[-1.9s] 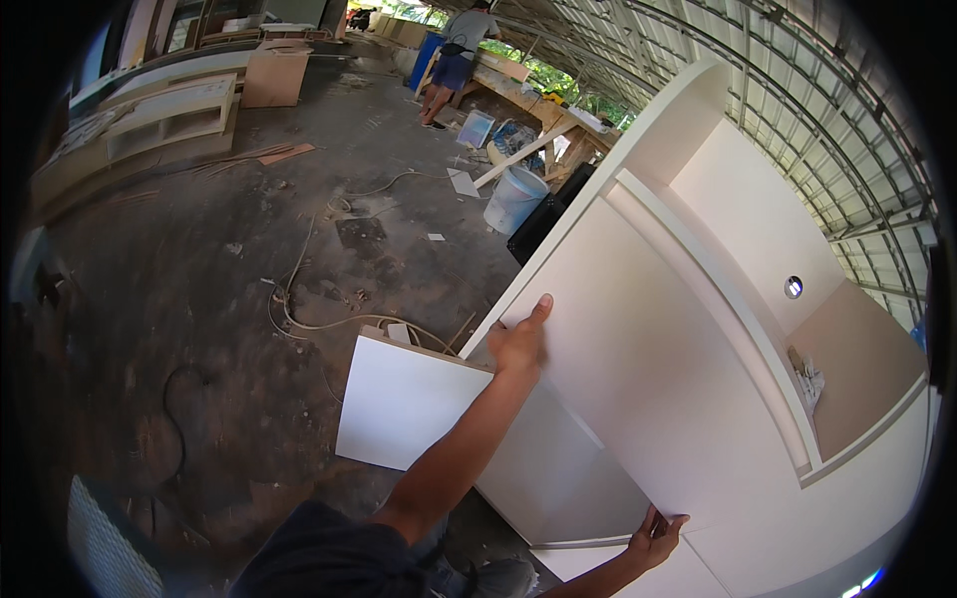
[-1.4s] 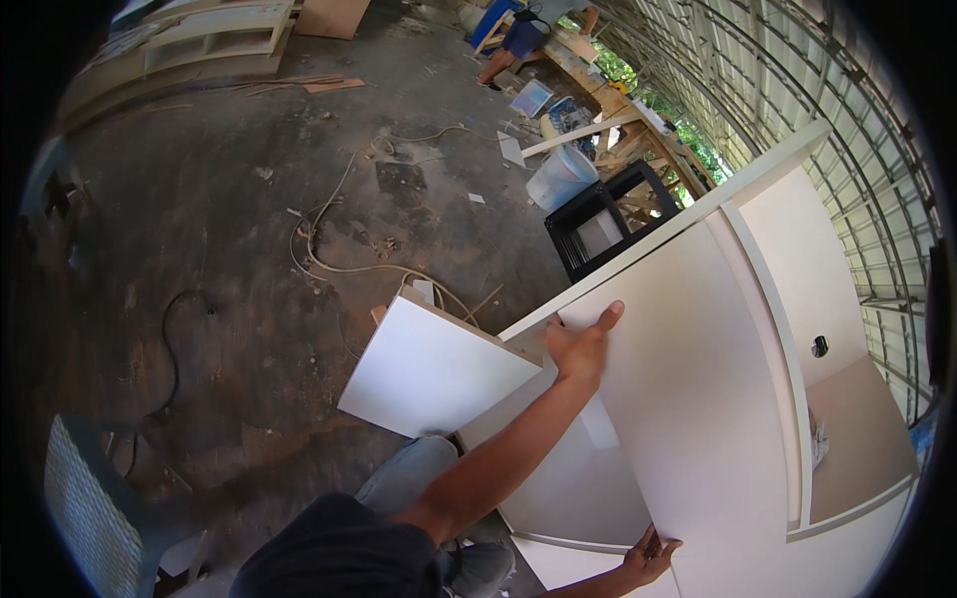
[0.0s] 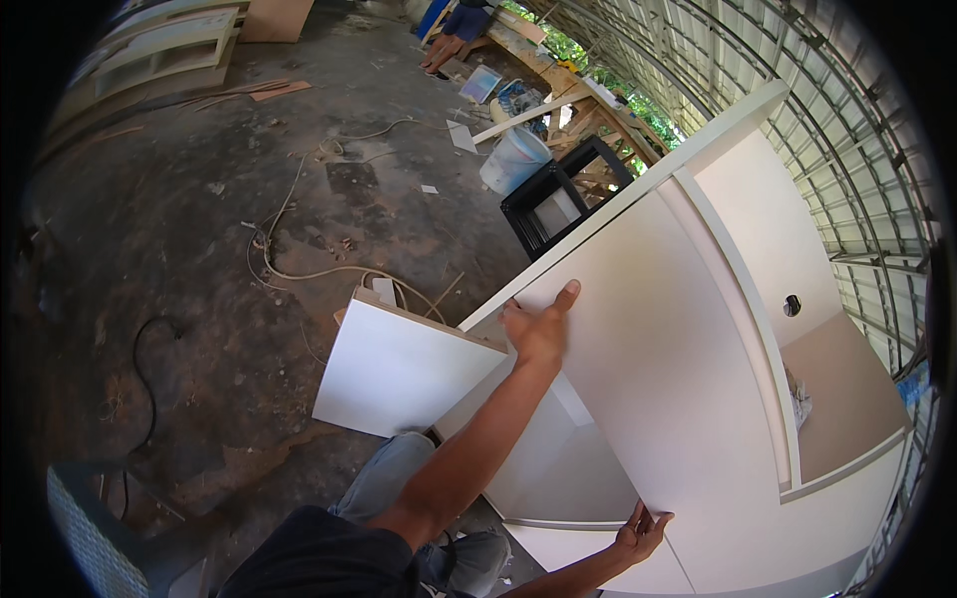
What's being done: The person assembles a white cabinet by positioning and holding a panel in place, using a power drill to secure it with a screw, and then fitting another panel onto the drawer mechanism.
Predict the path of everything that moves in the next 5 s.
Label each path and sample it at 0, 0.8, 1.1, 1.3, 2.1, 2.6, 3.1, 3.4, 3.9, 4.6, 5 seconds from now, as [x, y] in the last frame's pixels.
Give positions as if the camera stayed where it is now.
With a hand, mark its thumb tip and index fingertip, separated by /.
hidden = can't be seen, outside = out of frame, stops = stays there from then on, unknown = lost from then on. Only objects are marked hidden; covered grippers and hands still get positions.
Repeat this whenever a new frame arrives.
wide white drawer front panel: [665, 351] [668, 349] [666, 347] [658, 357] [661, 374] [659, 366] [662, 367] [662, 368] [663, 371] [654, 364] [666, 368]
left hand: [572, 284]/[539, 283] [573, 284]/[535, 285] [569, 278]/[535, 278] [565, 286]/[542, 282] [536, 239]/[511, 240] [530, 230]/[500, 230] [535, 233]/[505, 236] [533, 234]/[505, 242] [535, 241]/[506, 247] [532, 240]/[506, 252] [559, 278]/[536, 279]
right hand: [677, 515]/[659, 504] [677, 514]/[659, 503] [674, 513]/[656, 502] [665, 517]/[651, 509] [651, 496]/[637, 497] [651, 494]/[638, 496] [653, 494]/[639, 497] [656, 498]/[639, 500] [655, 497]/[640, 498] [646, 491]/[633, 491] [662, 507]/[651, 498]

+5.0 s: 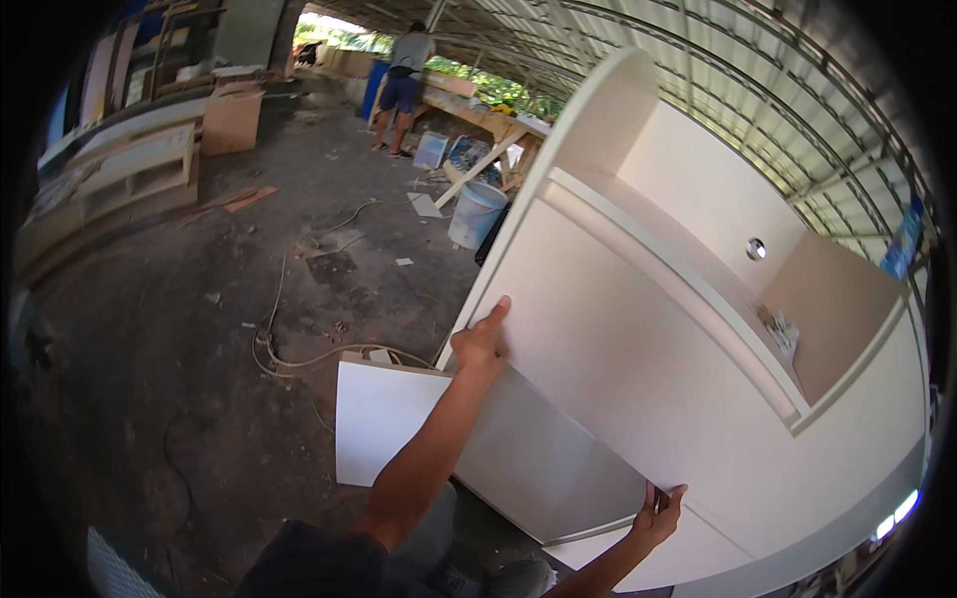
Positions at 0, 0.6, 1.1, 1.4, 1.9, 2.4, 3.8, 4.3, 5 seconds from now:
wide white drawer front panel: [636, 351] [631, 333] [628, 332] [627, 331] [630, 336] [628, 336] [645, 353] stops
left hand: [505, 301]/[492, 310] [517, 303]/[501, 311] [514, 301]/[501, 311] [516, 301]/[501, 308] [512, 300]/[500, 310] [513, 305]/[495, 318] [479, 277]/[470, 294] stops

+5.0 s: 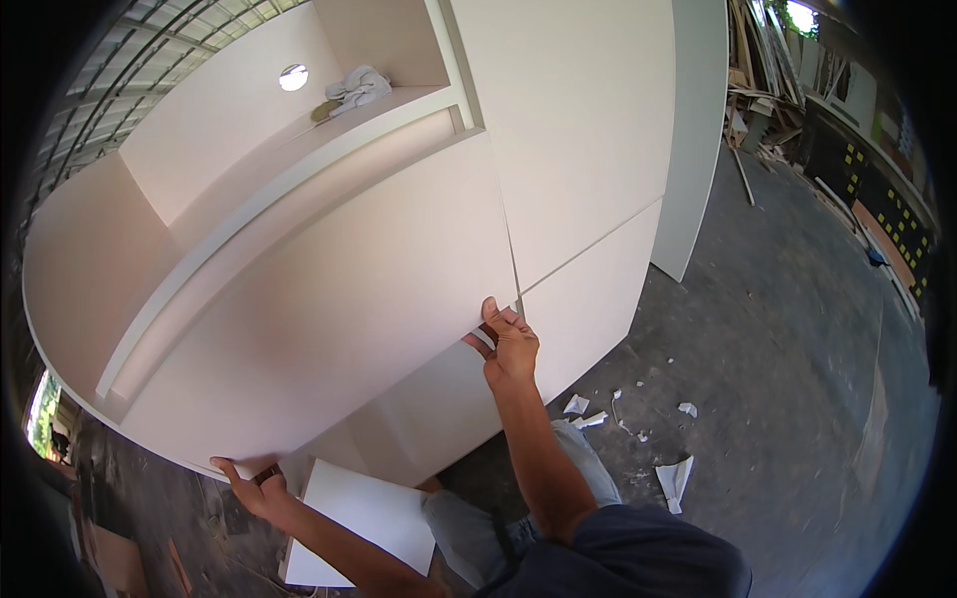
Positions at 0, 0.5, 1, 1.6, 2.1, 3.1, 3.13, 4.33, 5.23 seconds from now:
wide white drawer front panel: [314, 296] [314, 298] [318, 319] [313, 329] [311, 325] [282, 336] [280, 338] [296, 332] [340, 300]
left hand: [209, 457]/[230, 451] [211, 459]/[231, 451] [217, 454]/[255, 463] [219, 455]/[253, 459] [215, 453]/[247, 482] [236, 420]/[202, 426] [236, 420]/[201, 432] [220, 428]/[240, 424] [213, 425]/[234, 432]
right hand: [489, 299]/[493, 310] [492, 300]/[498, 313] [495, 300]/[532, 304] [462, 310]/[493, 279] [415, 328]/[496, 277] [427, 312]/[517, 265] [426, 311]/[514, 265] [418, 312]/[511, 279] [419, 314]/[510, 296]

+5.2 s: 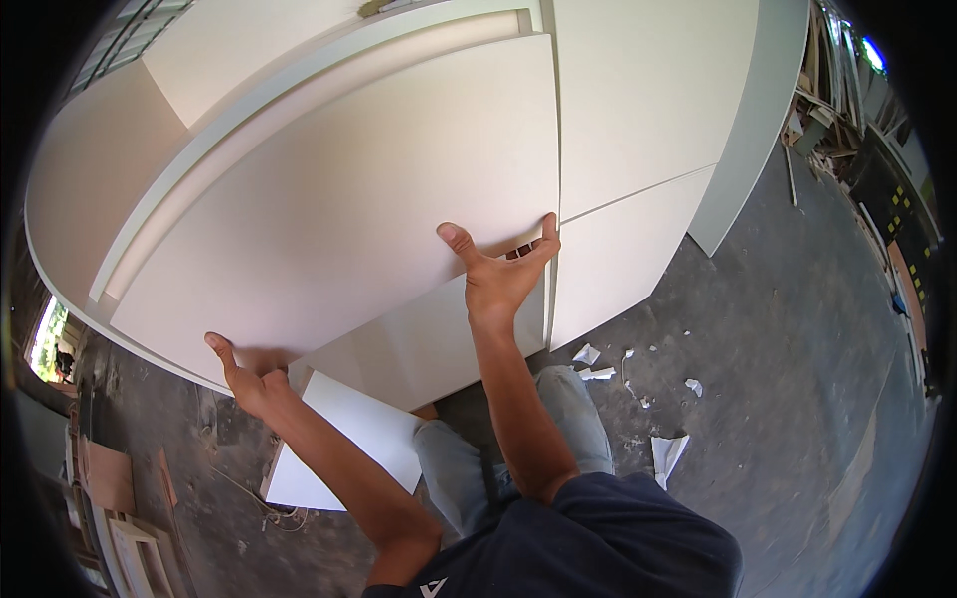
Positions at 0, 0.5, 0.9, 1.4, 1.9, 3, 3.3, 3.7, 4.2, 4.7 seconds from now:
wide white drawer front panel: [362, 202] [357, 199] [336, 210] [327, 233] [334, 224] [337, 220] [335, 222] [336, 219] [345, 230] [341, 230]
left hand: [208, 329]/[232, 338] [207, 330]/[234, 338] [213, 332]/[238, 332] [223, 329]/[250, 337] [219, 329]/[247, 325] [215, 332]/[237, 333] [215, 331]/[239, 332] [215, 331]/[237, 331] [220, 327]/[241, 323] [231, 322]/[244, 320]
right hand: [447, 225]/[546, 224] [446, 226]/[542, 222] [450, 229]/[545, 219] [459, 228]/[547, 217] [491, 226]/[545, 220] [530, 217]/[534, 236] [531, 217]/[532, 233] [529, 216]/[533, 237] [532, 216]/[532, 226] [537, 210]/[535, 219]

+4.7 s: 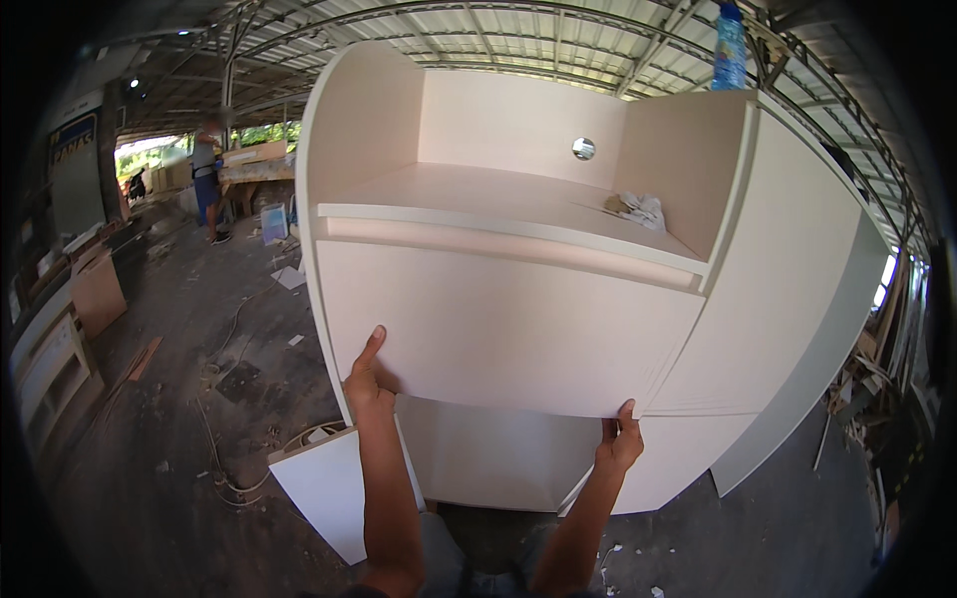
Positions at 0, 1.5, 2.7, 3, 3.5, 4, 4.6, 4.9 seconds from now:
wide white drawer front panel: [505, 338] [510, 333] [525, 309] stops
left hand: [382, 332]/[378, 337] [389, 332]/[375, 333] [363, 323]/[364, 331] [358, 320]/[358, 329] [372, 358]/[340, 327] [356, 324]/[346, 336] stops
right hand: [630, 402]/[624, 408] [638, 404]/[629, 408] [619, 401]/[616, 425] stops

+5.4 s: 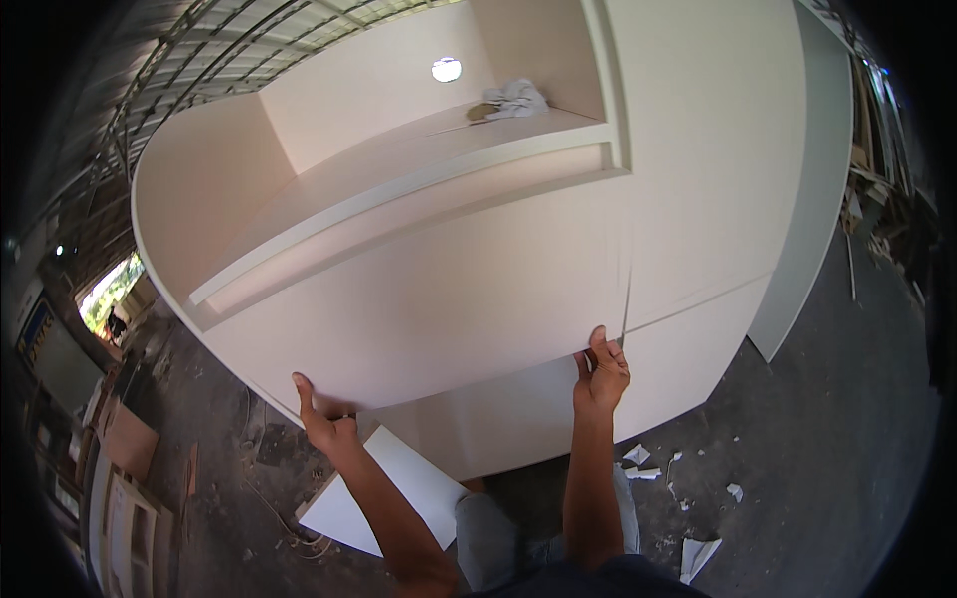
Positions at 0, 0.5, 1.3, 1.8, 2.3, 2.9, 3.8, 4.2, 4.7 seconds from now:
wide white drawer front panel: [429, 296] [425, 317] [425, 319] [432, 305] [437, 297] [434, 300] [436, 306] [439, 313] [441, 320]
left hand: [296, 375]/[309, 377] [306, 375]/[322, 381] [312, 371]/[318, 374] [301, 371]/[318, 379] [306, 367]/[297, 412] [296, 367]/[316, 372] [300, 377]/[307, 404] [299, 377]/[308, 414] [299, 380]/[311, 415]
right hand: [597, 330]/[605, 346] [611, 327]/[610, 330] [615, 325]/[611, 329] [604, 327]/[605, 339] [603, 325]/[607, 345] [603, 325]/[607, 344] [602, 328]/[608, 344] [604, 335]/[603, 349] [421, 416]/[439, 405]

